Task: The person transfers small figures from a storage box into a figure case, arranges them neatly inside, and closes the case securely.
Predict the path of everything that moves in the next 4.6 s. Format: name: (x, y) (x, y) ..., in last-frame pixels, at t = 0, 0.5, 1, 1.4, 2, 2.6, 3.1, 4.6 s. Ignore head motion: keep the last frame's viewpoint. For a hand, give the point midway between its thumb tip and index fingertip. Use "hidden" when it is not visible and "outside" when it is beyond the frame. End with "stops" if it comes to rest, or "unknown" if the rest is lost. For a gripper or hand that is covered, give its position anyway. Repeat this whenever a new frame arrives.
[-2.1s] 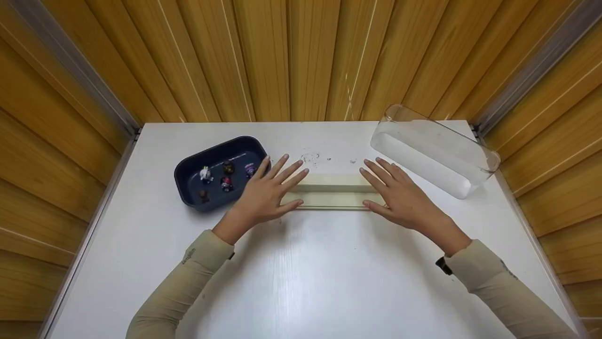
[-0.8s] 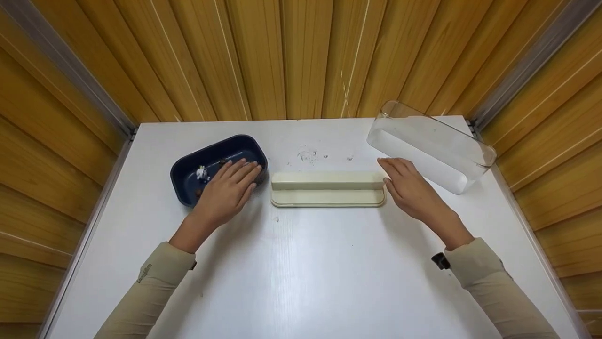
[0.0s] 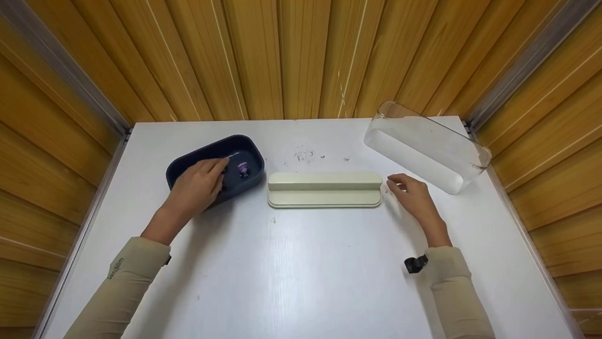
left hand: (231, 171) (218, 171) (218, 167) (221, 164) (222, 163) (218, 163) (231, 162) (233, 167)
right hand: (394, 181) (390, 178) (382, 179) stops

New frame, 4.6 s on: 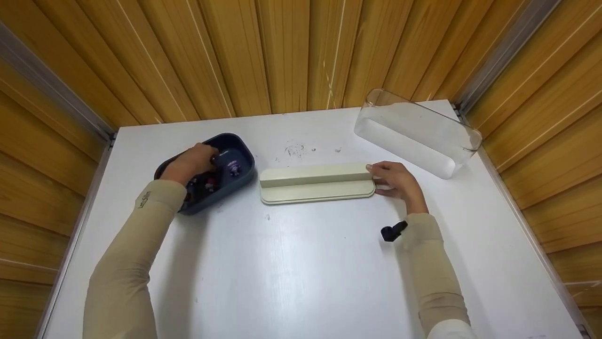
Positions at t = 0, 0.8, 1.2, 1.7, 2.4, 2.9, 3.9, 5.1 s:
brown and gold mini figure: (213, 166) (213, 164) (211, 166) (212, 166) (213, 164) (213, 163) (215, 162) (226, 169)
left hand: (223, 167) (220, 169) (219, 168) (220, 169) (220, 167) (221, 166) (222, 168) (236, 173)

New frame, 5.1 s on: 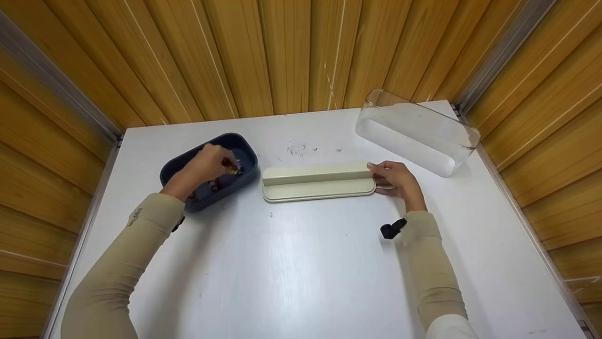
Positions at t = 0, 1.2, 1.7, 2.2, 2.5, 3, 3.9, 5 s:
brown and gold mini figure: (230, 167) (242, 172) (250, 175) (259, 176) (260, 176) (269, 180) (276, 186) (279, 188)
left hand: (239, 171) (253, 178) (259, 180) (267, 183) (268, 183) (277, 186) (282, 189) (286, 190)

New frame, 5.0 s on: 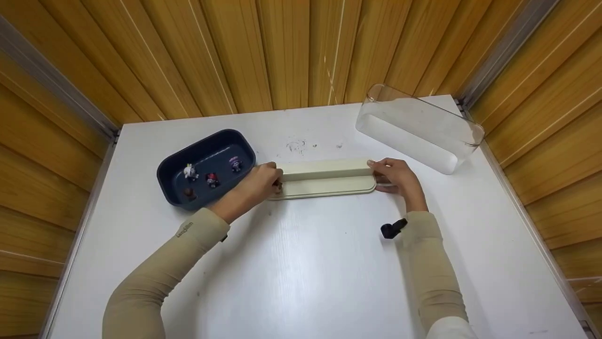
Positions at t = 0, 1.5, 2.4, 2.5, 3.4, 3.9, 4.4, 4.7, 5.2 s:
left hand: (284, 188) (283, 185) (278, 177) (274, 174) (205, 163) (186, 170) (182, 171) (187, 170) (193, 173)

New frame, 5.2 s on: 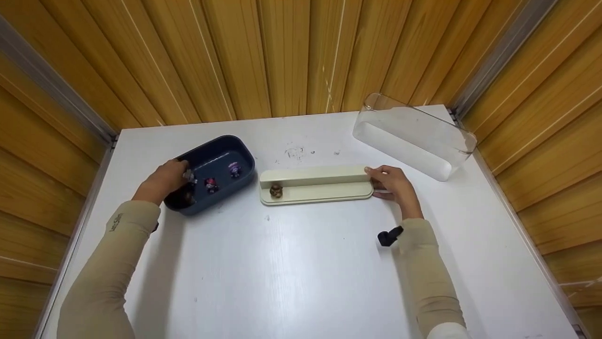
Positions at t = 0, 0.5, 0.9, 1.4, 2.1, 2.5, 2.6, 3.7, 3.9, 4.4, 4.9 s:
white mini figure: (188, 176) (190, 174) (191, 175) hidden hidden (188, 173) (188, 173) (196, 162) (201, 160) (215, 162) (231, 164)
left hand: (192, 178) (198, 176) (199, 177) (198, 179) (197, 177) (191, 169) (192, 169) (204, 166) (209, 164) (222, 163) (238, 165)

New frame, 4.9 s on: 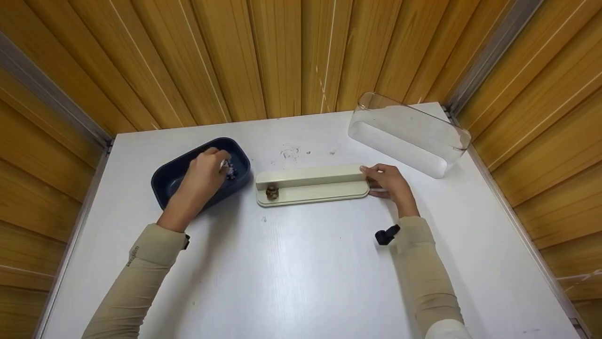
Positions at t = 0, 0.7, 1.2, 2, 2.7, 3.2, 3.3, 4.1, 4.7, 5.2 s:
white mini figure: (226, 167) (240, 170) (250, 171) (279, 174) (297, 185) (302, 189) (301, 189) (297, 192) hidden hidden
left hand: (233, 167) (248, 172) (257, 175) (287, 177) (306, 188) (310, 191) (308, 192) (300, 193) stops

